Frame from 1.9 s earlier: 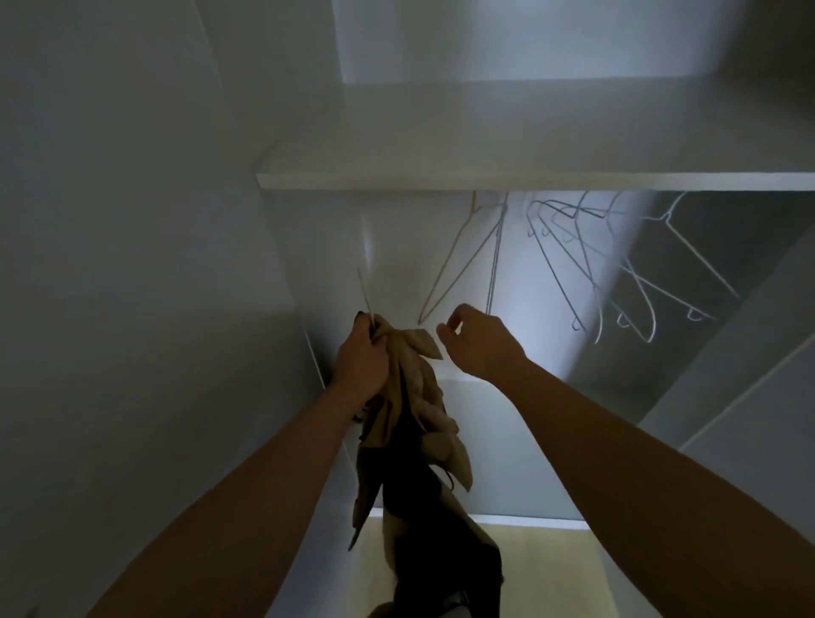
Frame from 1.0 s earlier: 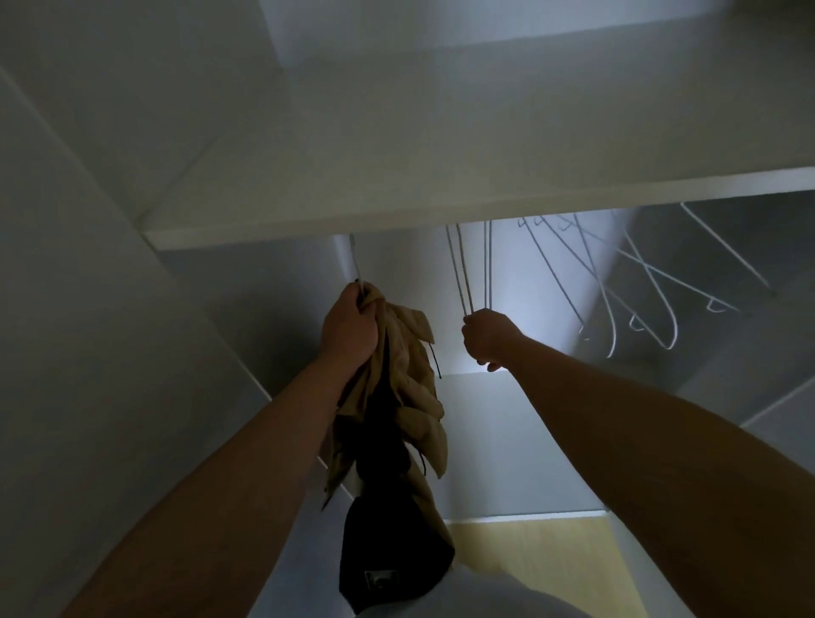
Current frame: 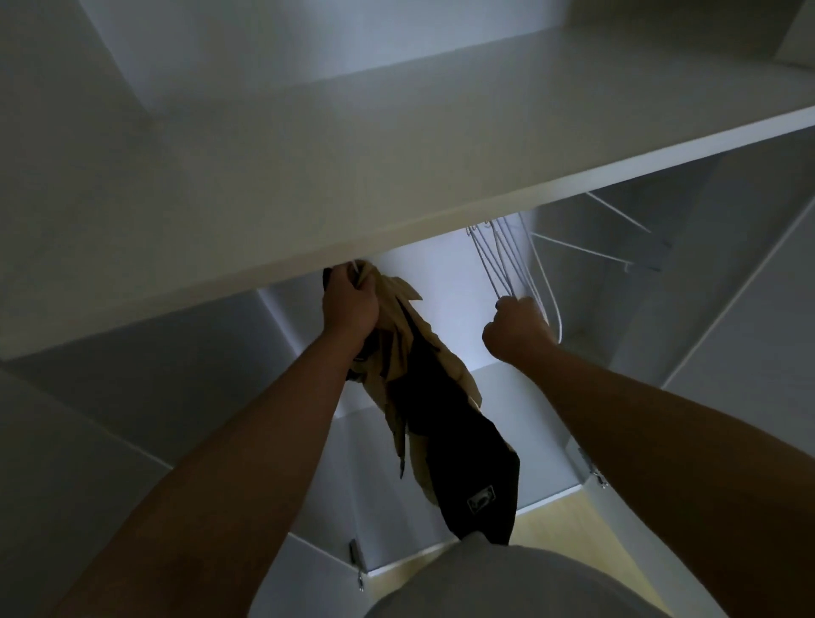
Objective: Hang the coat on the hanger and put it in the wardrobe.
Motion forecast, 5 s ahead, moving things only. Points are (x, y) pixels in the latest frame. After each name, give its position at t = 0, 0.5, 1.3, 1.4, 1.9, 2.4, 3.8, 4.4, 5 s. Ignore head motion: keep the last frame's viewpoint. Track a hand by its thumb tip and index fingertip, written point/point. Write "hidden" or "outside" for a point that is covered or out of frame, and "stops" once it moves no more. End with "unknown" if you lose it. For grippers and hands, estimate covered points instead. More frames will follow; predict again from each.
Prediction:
tan and navy jacket on a hanger: (418, 382) (428, 368) (477, 344) (481, 340) (497, 330) (495, 332) (481, 333) (453, 340) (476, 327)
bunch of white wire hangers: (516, 268) (520, 258) (541, 248) (542, 245) (570, 230) (560, 241) (596, 241) stops
left hand: (367, 272)/(359, 267) (391, 256)/(372, 245) (453, 231)/(453, 235) (460, 229)/(453, 226) (484, 223)/(483, 216) (485, 224)/(486, 221) (468, 227)/(463, 223) (457, 215)/(456, 215) (462, 256)/(451, 241)
right hand: (501, 325)/(504, 315) (514, 319)/(507, 293) (546, 253)/(561, 259) (555, 247)/(567, 256) (585, 235)/(634, 198) (561, 246)/(566, 254) (535, 272)/(541, 273) (535, 310)/(530, 307) (551, 320)/(548, 294)

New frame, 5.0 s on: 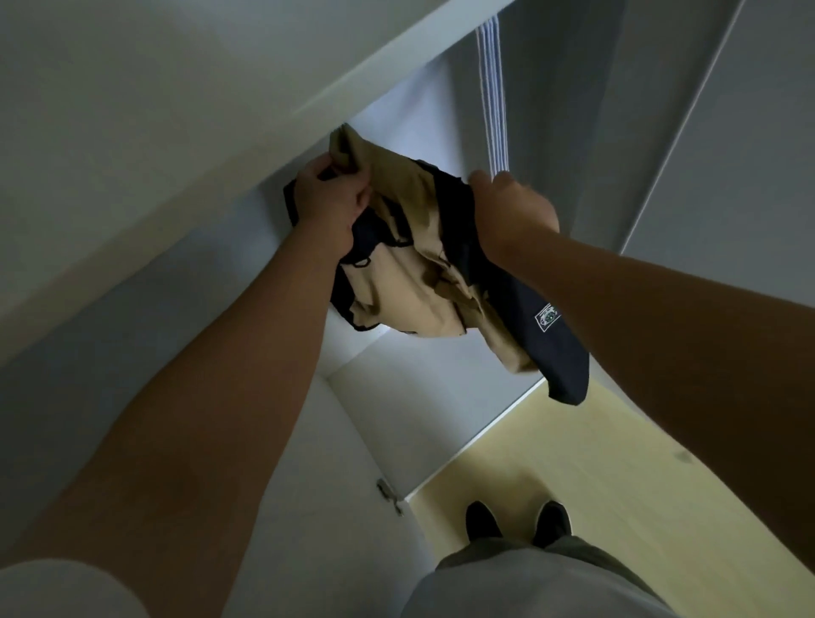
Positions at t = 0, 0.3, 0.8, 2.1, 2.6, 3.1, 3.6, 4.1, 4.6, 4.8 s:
tan and navy jacket on a hanger: (420, 248) (396, 235) (373, 226) (406, 260) (408, 254) (417, 266) (402, 272) (407, 274) (418, 259) (423, 255)
left hand: (371, 175)/(353, 161) (366, 240)/(352, 216) (376, 303)/(383, 297) (415, 356)/(414, 349) (439, 334)/(426, 310) (463, 356)/(460, 348) (447, 369)/(440, 365) (439, 368)/(442, 364) (444, 379)/(439, 378) (434, 372)/(436, 379)
right hand: (493, 217)/(481, 187) (464, 256)/(471, 218) (438, 320)/(437, 308) (453, 360)/(453, 356) (433, 372)/(432, 369) (454, 362)/(473, 349) (449, 372)/(445, 374) (446, 355)/(442, 361) (455, 342)/(450, 342) (461, 335)/(460, 332)

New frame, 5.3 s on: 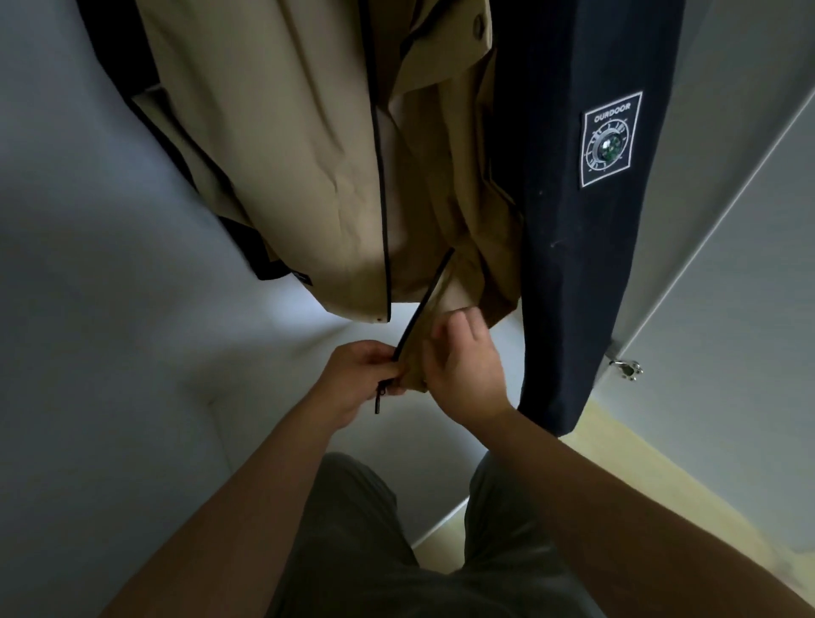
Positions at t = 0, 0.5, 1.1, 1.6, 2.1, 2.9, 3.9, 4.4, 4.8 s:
tan and navy jacket on a hanger: (388, 127) (366, 127) (376, 129) (379, 134) (377, 127) (376, 120) (380, 150) (372, 154) (363, 147)
left hand: (405, 366)/(406, 360) (401, 353)/(402, 352) (389, 349)/(393, 359) (387, 345)/(390, 354) (389, 340)/(389, 355) (383, 348)/(385, 361) (344, 330)/(344, 331) (374, 360)/(375, 362) (383, 355)/(377, 354)
right hand: (429, 341)/(436, 338) (410, 362)/(393, 411) (392, 387)/(376, 409) (405, 382)/(401, 399) (399, 390)/(406, 396) (384, 402)/(393, 394) (407, 400)/(417, 384) (409, 392)/(418, 380) (414, 389)/(429, 380)

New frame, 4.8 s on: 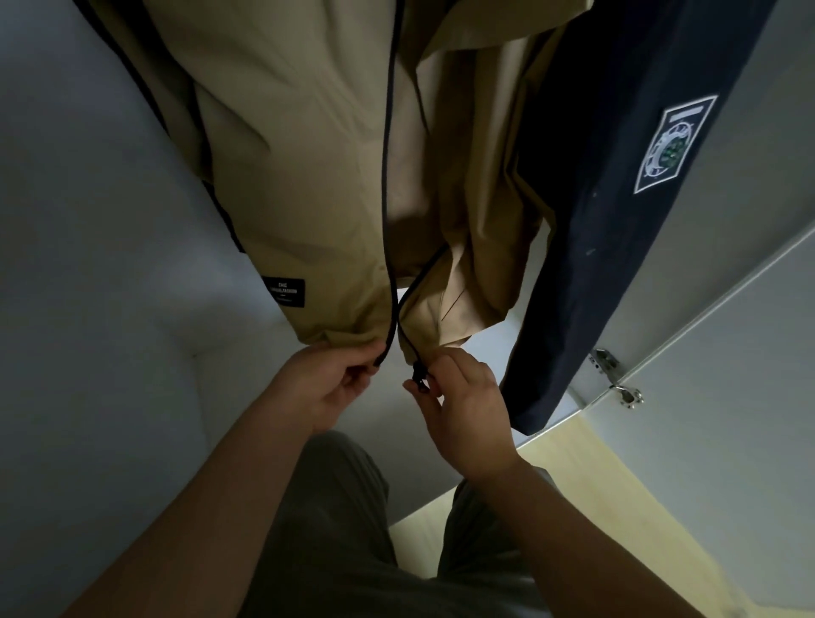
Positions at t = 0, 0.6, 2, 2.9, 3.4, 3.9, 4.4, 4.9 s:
tan and navy jacket on a hanger: (401, 108) (398, 124) (418, 106) (406, 90) (402, 77) (397, 88) (410, 76) (411, 70)
left hand: (383, 346)/(376, 342) (398, 351)/(395, 338) (405, 356)/(391, 341) (384, 330)/(382, 330) (356, 349)/(359, 345) (345, 345)/(354, 332) (345, 348)/(351, 327) (338, 345)/(327, 343)
right hand: (410, 386)/(427, 380) (399, 385)/(417, 387) (395, 364)/(418, 368) (375, 363)/(396, 372) (356, 369)/(380, 361) (366, 343)/(372, 366) (379, 301)/(387, 321) (401, 290)/(405, 312)

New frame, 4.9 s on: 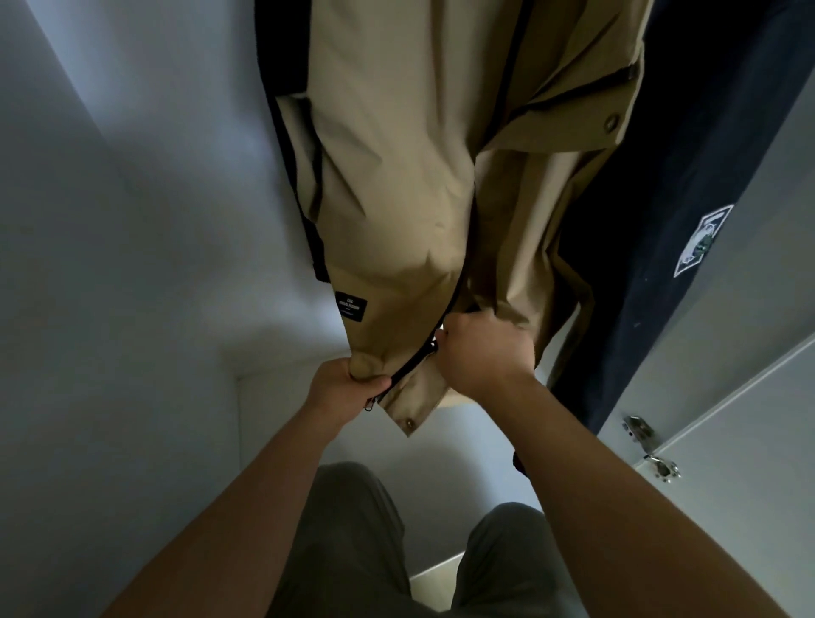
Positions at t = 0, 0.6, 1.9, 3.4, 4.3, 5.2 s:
tan and navy jacket on a hanger: (481, 159) (485, 159) (458, 153) (457, 151) (464, 136) (459, 153)
left hand: (389, 380)/(379, 377) (408, 388)/(402, 394) (393, 361)/(389, 366) (379, 361)/(376, 364) (392, 353)/(378, 362) (396, 363)/(378, 371)
right hand: (455, 334)/(457, 354) (453, 341)/(452, 354) (411, 334)/(409, 334) (439, 304)/(429, 294) (475, 291)/(510, 249) (420, 329)/(418, 330)

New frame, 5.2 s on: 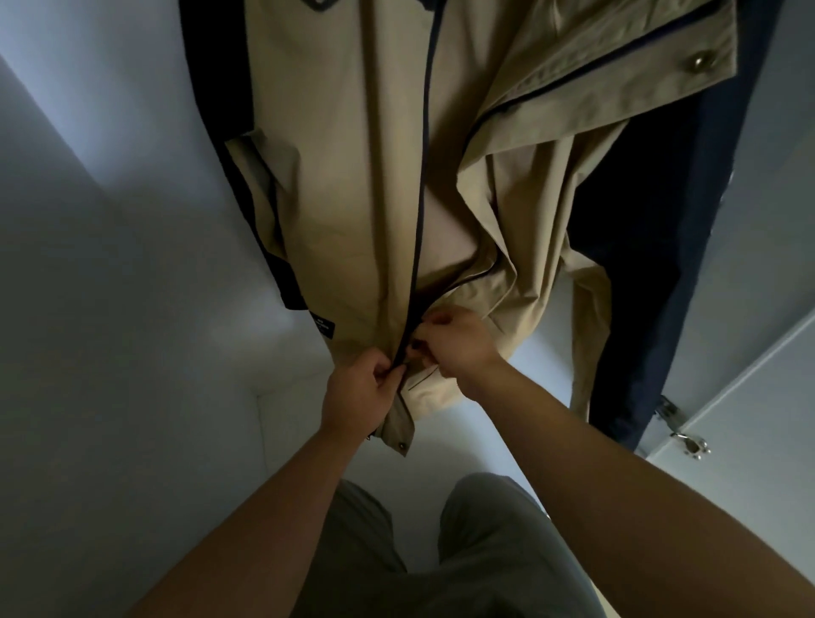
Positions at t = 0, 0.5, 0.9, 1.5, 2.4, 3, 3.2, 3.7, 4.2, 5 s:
tan and navy jacket on a hanger: (439, 153) (439, 152) (451, 153) (458, 144) (449, 123) (469, 108) (473, 107) (483, 65) (477, 24) (476, 7)
left hand: (401, 369)/(384, 379) (389, 340)/(386, 345) (397, 321)/(394, 332) (393, 295)/(395, 301) (405, 230)/(397, 260) (414, 172)/(406, 196) (417, 130)/(416, 132) (412, 87)/(408, 122) (432, 81)/(424, 117) (430, 4)/(440, 14)
right hand: (420, 334)/(418, 335) (402, 338)/(391, 345) (412, 283)/(396, 284) (410, 242)/(392, 246) (417, 141)/(405, 152) (448, 11)/(432, 7) (434, 25)/(410, 25) outside outside outside

